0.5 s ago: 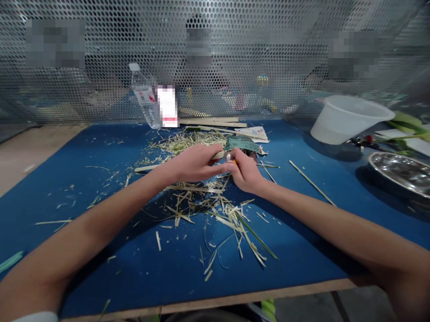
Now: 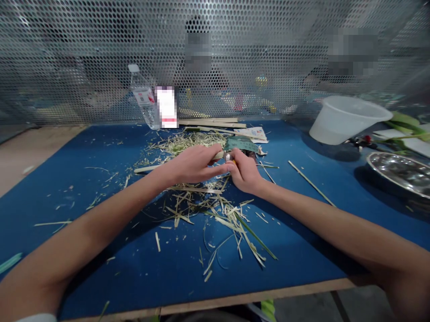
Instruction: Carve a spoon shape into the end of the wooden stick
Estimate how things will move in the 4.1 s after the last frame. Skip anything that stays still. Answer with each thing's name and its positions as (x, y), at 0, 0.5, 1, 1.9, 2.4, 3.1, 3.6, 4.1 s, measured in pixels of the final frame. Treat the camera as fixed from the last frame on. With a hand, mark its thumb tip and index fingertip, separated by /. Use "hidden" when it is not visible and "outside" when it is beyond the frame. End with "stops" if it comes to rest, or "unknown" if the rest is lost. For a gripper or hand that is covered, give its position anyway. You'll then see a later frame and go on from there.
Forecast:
flat bamboo stick with rounded end: (179, 163) (178, 163) (178, 163) (180, 162) (179, 162) (181, 157) (158, 97) (173, 118)
left hand: (230, 169)/(213, 164) (230, 169)/(212, 165) (230, 168)/(213, 164) (229, 166)/(214, 164) (232, 169)/(215, 163) (225, 160)/(218, 155) (158, 63)/(160, 33) (174, 66)/(182, 50)

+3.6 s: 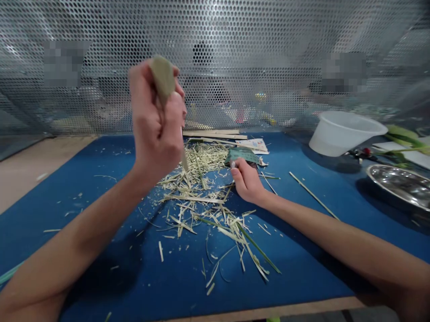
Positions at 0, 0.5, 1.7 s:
flat bamboo stick with rounded end: (175, 121) (184, 136) (196, 143)
left hand: (177, 96)/(181, 77) (188, 96)/(194, 83) (214, 120)/(198, 103)

